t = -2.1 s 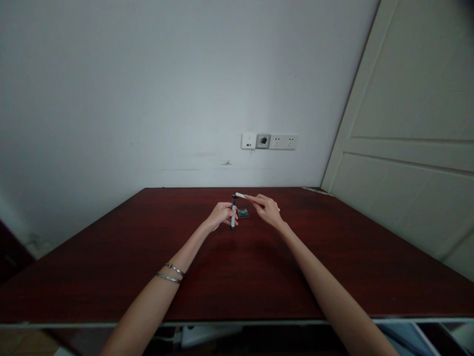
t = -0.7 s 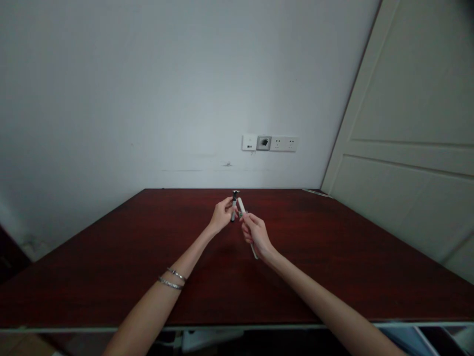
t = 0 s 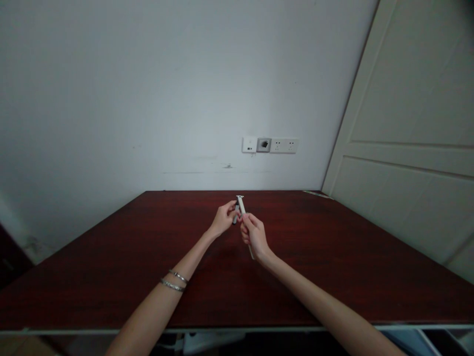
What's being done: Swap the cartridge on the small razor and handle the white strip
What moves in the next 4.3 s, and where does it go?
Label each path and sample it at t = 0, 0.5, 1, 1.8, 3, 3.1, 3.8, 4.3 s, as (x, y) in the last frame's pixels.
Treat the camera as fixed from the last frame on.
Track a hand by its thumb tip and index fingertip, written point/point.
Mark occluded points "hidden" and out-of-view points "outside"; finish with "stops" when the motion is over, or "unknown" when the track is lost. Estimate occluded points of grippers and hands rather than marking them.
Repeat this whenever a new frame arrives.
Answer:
white strip-like brush: (247, 227) (248, 225) (255, 211) (252, 213) (255, 205) (252, 208) stops
right hand: (244, 212)/(242, 220) (244, 214)/(242, 222) (254, 213)/(248, 203) (251, 218)/(243, 208) (252, 209)/(248, 196) (250, 211)/(246, 199) (251, 211)/(245, 201) (254, 206)/(249, 198)

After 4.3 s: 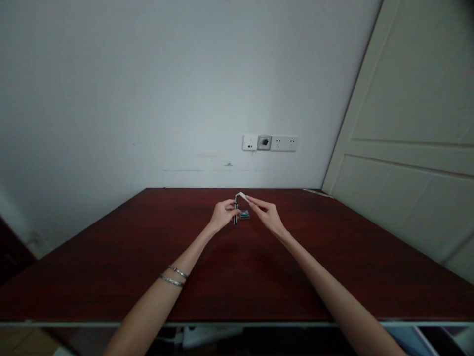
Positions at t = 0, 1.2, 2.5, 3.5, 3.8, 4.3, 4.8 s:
white strip-like brush: (250, 203) (251, 200) (256, 198) (254, 224) (252, 226) (251, 222) (272, 212)
right hand: (253, 204)/(248, 196) (252, 202)/(244, 194) (255, 200)/(248, 194) (249, 211)/(247, 214) (248, 212)/(246, 215) (246, 212)/(244, 216) (267, 206)/(261, 203)

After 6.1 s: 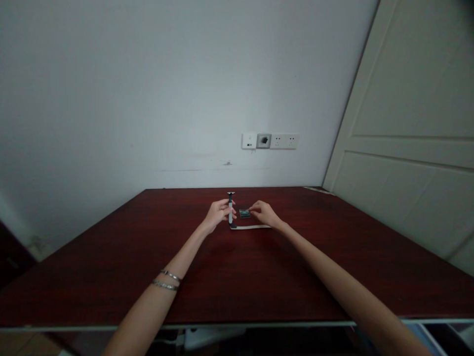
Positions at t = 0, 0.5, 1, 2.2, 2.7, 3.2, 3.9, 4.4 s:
green and black razor cartridge: (244, 211) (243, 210) (243, 211) (242, 204) (239, 209) (238, 209) (242, 195) (239, 193)
left hand: (234, 208)/(234, 205) (235, 211)/(236, 207) (234, 212)/(236, 208) (234, 206)/(233, 203) (240, 212)/(239, 207) (236, 209)/(236, 205) (233, 204)/(228, 201) (242, 215)/(236, 210)
right hand: (251, 212)/(247, 211) (246, 211)/(243, 213) (244, 213)/(243, 213) (245, 204)/(244, 205) (241, 211)/(239, 213) (243, 215)/(237, 210) (246, 194)/(244, 193) (244, 193)/(241, 193)

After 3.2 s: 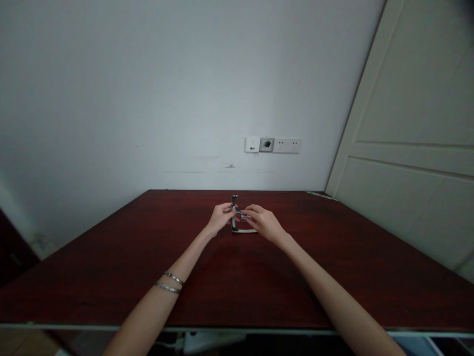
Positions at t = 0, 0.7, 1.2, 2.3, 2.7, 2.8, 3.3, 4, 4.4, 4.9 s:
green and black razor cartridge: (241, 212) (245, 198) (242, 196) (240, 198) (239, 199) (239, 199) (239, 200) (236, 200) (229, 194) (232, 189)
left hand: (239, 212)/(239, 208) (236, 206)/(231, 204) (244, 218)/(238, 213) (245, 217)/(241, 215) (244, 216)/(240, 219) (244, 216)/(240, 221) (243, 213)/(241, 221) (241, 212)/(239, 221) (235, 203)/(236, 208) (238, 199)/(242, 204)
right hand: (246, 218)/(240, 213) (249, 198)/(247, 197) (247, 196)/(244, 196) (244, 198)/(241, 198) (243, 199)/(240, 199) (243, 199)/(240, 199) (243, 199)/(239, 201) (241, 201)/(237, 200) (248, 197)/(246, 203) (235, 216)/(237, 223)

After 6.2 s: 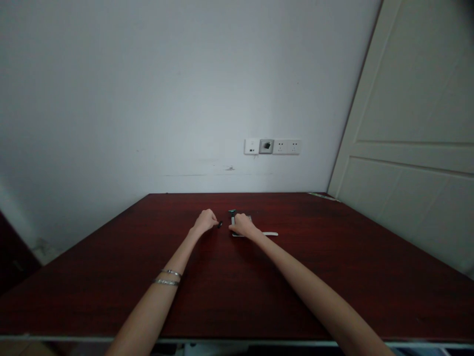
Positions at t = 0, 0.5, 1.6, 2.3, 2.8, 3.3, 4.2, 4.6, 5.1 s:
green and black razor cartridge: (220, 223) (221, 224) (221, 223) (221, 223) (232, 220) (235, 221) (237, 216) (240, 218) (245, 216)
left hand: (217, 223)/(217, 224) (217, 224)/(217, 225) (221, 228)/(220, 228) (218, 225)/(219, 227) (226, 222)/(227, 226) (229, 222)/(231, 227) (233, 217)/(232, 222) (234, 218)/(235, 223) (240, 218)/(239, 216)
right hand: (230, 228)/(235, 224) (229, 228)/(234, 224) (246, 209)/(250, 219) (245, 208)/(248, 220) (240, 213)/(238, 214) (240, 221)/(238, 220) (242, 217)/(241, 217) (243, 215)/(241, 218) (246, 214)/(244, 218)

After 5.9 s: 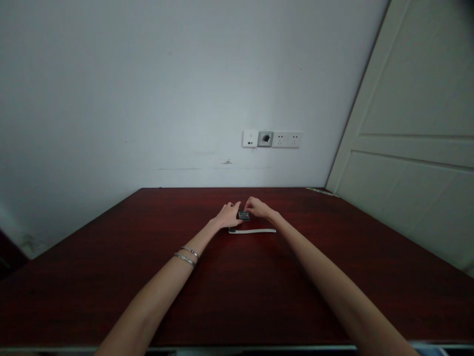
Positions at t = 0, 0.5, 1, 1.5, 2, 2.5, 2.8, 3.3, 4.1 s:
small grey and black razor handle: (228, 222) (228, 222) (228, 222) (228, 222) (228, 222) (228, 222) (228, 222) (226, 216) (281, 206)
green and black razor cartridge: (226, 209) (226, 209) (226, 209) (226, 209) (226, 209) (226, 209) (226, 209) (225, 209) (275, 196)
left hand: (243, 222)/(241, 202) (243, 220)/(242, 204) (244, 220)/(242, 203) (244, 220)/(242, 204) (244, 220)/(243, 205) (240, 211)/(240, 198) (215, 198)/(217, 195) (205, 200)/(206, 199) (240, 215)/(239, 206)
right hand: (246, 210)/(245, 212) (245, 213)/(245, 213) (245, 214)/(245, 214) (246, 212)/(245, 215) (246, 213)/(245, 216) (247, 211)/(245, 211) (233, 218)/(237, 221) (224, 221)/(227, 219) (280, 208)/(284, 214)

